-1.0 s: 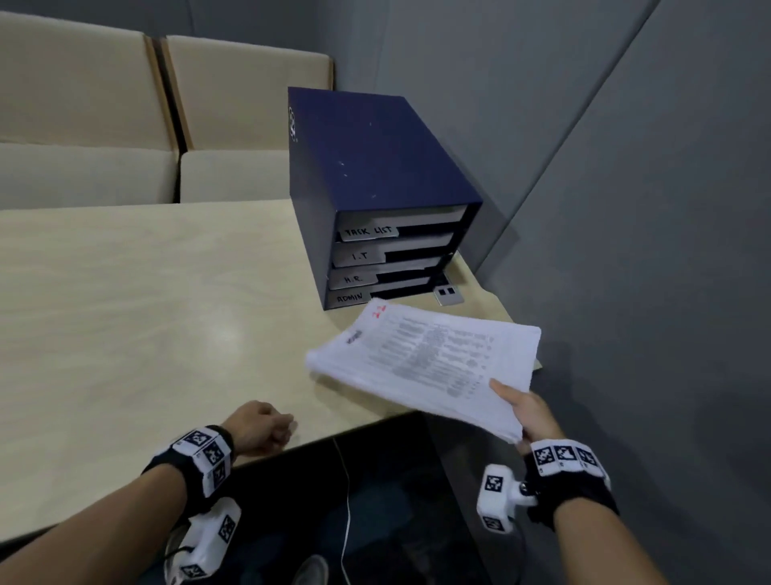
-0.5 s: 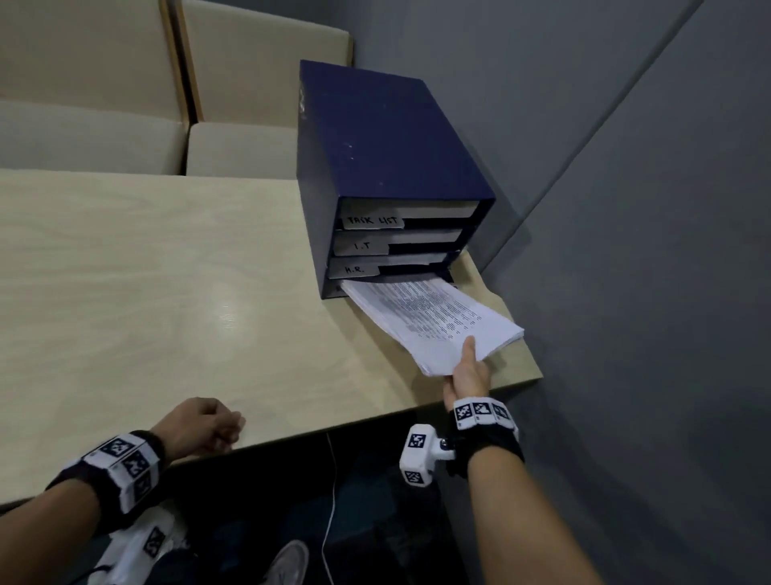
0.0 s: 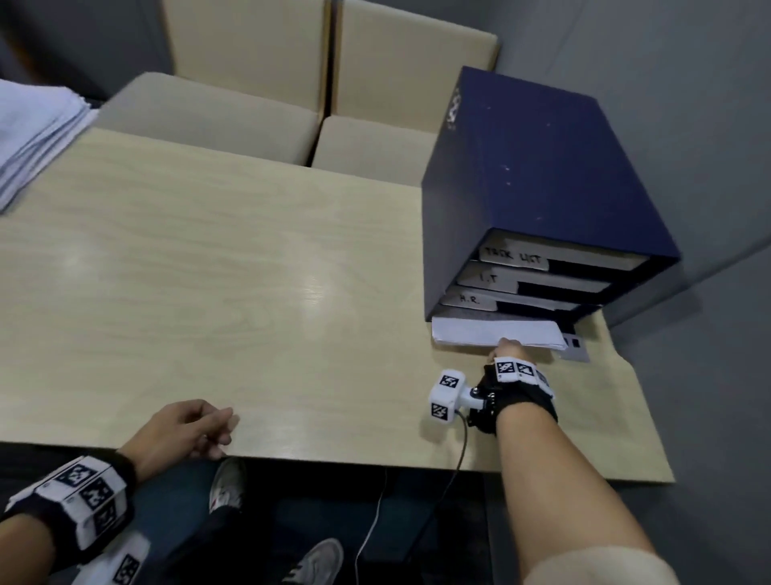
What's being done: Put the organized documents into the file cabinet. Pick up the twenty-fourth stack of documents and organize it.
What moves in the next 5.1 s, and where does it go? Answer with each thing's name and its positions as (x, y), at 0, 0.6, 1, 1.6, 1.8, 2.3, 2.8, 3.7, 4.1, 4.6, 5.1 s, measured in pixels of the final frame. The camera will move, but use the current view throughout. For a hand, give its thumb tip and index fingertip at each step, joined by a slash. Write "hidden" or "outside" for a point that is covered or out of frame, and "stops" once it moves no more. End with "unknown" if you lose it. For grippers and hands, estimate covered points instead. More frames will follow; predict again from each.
stack of printed papers with red mark: (498, 333) (464, 309) hidden hidden hidden hidden hidden hidden hidden hidden hidden
thick stack of papers with printed tables: (29, 135) (29, 135) (29, 135) (11, 152) (28, 158) (48, 176) (184, 237) (197, 140) (189, 124) (199, 190) (183, 187)
left hand: (228, 412)/(223, 430) (138, 298)/(134, 309) outside outside outside outside (85, 194)/(88, 186) (40, 51)/(45, 52) (12, 92)/(25, 86) (62, 154)/(46, 127) outside/(11, 106)
right hand: (495, 346)/(501, 352) (328, 280)/(324, 282) (114, 168)/(112, 171) (7, 139)/(38, 153) outside/(46, 162) (31, 165)/(42, 169) (169, 211)/(181, 206) (175, 126)/(228, 118) (219, 128)/(235, 121) (207, 180)/(241, 165) (224, 153)/(219, 121)

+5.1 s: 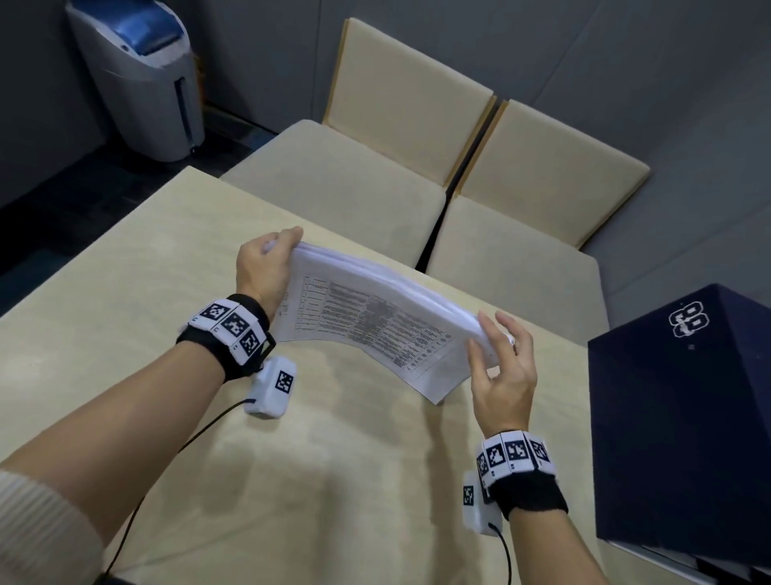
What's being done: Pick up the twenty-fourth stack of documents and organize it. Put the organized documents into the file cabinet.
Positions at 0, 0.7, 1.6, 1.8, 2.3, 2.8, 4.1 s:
thick stack of papers with printed tables: (379, 317) (388, 311) (385, 310) (387, 310) (384, 303) (397, 317) (585, 550)
left hand: (300, 227)/(295, 255) (328, 285)/(318, 260) (331, 282)/(320, 264) (332, 285)/(324, 266) (333, 283)/(326, 266) (336, 295)/(324, 278) (491, 452)/(496, 458)
right hand: (475, 344)/(485, 317) (479, 340)/(519, 298) (476, 344)/(475, 338) (475, 336)/(474, 328) (463, 342)/(468, 329) (456, 354)/(469, 333) outside

